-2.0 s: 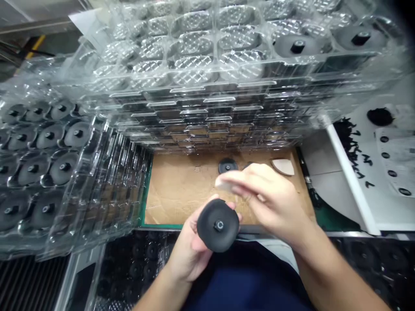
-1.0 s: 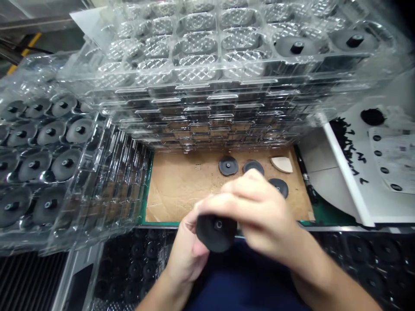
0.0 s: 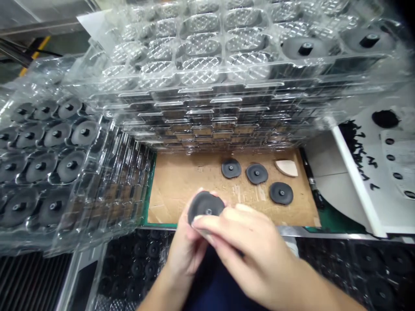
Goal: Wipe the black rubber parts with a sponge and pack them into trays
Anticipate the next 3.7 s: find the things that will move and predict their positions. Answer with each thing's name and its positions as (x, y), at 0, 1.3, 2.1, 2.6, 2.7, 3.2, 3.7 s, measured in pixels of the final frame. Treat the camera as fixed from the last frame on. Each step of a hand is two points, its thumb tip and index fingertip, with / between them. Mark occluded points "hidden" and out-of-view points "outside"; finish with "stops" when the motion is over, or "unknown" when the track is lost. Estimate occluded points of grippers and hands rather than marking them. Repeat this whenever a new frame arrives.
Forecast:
black rubber disc: hidden (212, 227) (222, 241) (207, 232) (203, 224) (206, 222) (215, 214)
cream wedge sponge: (200, 227) hidden (230, 220) (193, 209) (216, 222) (259, 214) (196, 236)
right hand: (211, 231)/(192, 224) (242, 215)/(232, 210) (235, 223)/(212, 230) (218, 226)/(197, 222) (226, 231)/(207, 222) (257, 217)/(247, 199) (219, 247)/(198, 234)

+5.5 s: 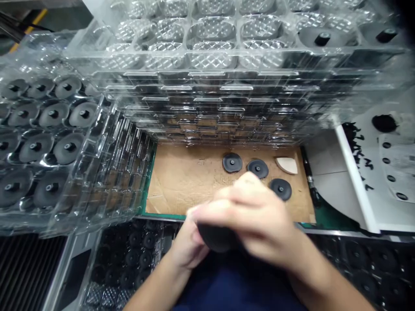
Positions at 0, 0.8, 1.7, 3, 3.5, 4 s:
black rubber disc: (217, 226) (210, 211) (213, 213) (236, 244) (232, 235) (234, 239)
cream wedge sponge: (193, 212) (215, 230) (243, 219) hidden (252, 211) (255, 218)
right hand: (226, 214)/(201, 220) (217, 226)/(202, 218) (246, 211)/(239, 204) (246, 226)/(220, 223) (248, 209)/(240, 203) (245, 218)/(234, 209)

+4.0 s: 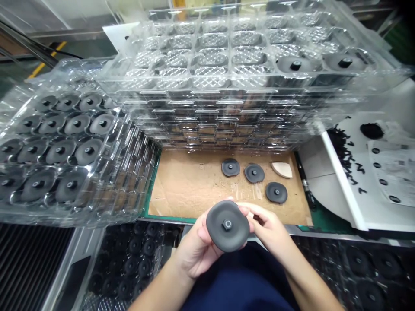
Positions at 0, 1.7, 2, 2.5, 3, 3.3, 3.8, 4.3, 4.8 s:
black rubber disc: (227, 225) hidden (212, 207) (219, 199) (216, 211) (214, 218) (217, 210) (204, 202) (207, 196)
cream wedge sponge: (249, 214) hidden (239, 199) (203, 211) (233, 220) (240, 189) (209, 214) (239, 196) (200, 212)
right hand: (239, 213)/(231, 208) (233, 213)/(210, 218) (241, 197)/(233, 193) (229, 220)/(211, 206) (241, 223)/(223, 218) (246, 193)/(234, 184) (246, 225)/(219, 216) (236, 195)/(230, 192) (212, 218)/(194, 208)

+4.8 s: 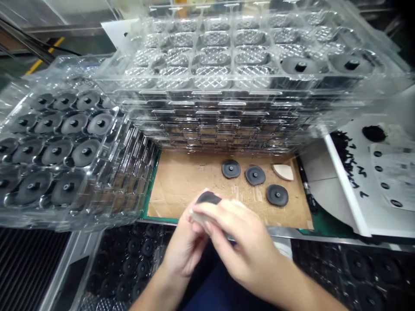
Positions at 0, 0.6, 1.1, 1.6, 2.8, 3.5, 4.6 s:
black rubber disc: (207, 200) (206, 229) (201, 219) hidden (206, 226) (257, 261) (266, 246)
cream wedge sponge: (201, 218) (209, 208) (235, 210) (173, 230) hidden hidden hidden
left hand: (208, 213)/(208, 191) (202, 229)/(216, 200) (188, 228)/(207, 196) unknown
right hand: (213, 225)/(194, 214) (228, 213)/(208, 217) (236, 207)/(230, 203) (201, 216)/(184, 221) (228, 233)/(214, 218) (271, 273)/(257, 247) (281, 257)/(278, 248)

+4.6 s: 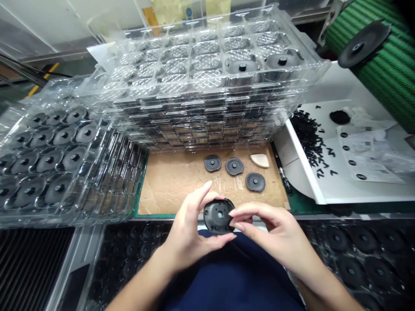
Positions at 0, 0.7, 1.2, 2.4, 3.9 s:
black rubber disc: (219, 217) (221, 217) (231, 225) outside hidden
left hand: (229, 234)/(209, 184) (230, 226)/(219, 198) (241, 240)/(221, 201) unknown
right hand: (234, 225)/(229, 217) (235, 223)/(238, 227) (249, 233)/(252, 231) outside (255, 181)/(241, 191)

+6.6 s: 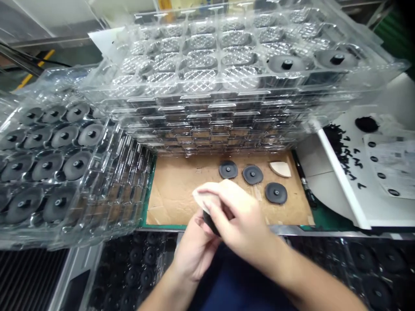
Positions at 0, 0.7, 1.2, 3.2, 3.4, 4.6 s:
cream wedge sponge: (204, 200) (243, 220) hidden (214, 207) (246, 220) (228, 202)
black rubber disc: (211, 221) (227, 220) hidden hidden (203, 219) (214, 237)
left hand: (215, 218)/(216, 198) (227, 238)/(229, 201) unknown
right hand: (216, 215)/(200, 209) (250, 224)/(233, 219) (239, 225)/(217, 225) (232, 215)/(213, 217) (243, 213)/(236, 209) (245, 208)/(228, 201)

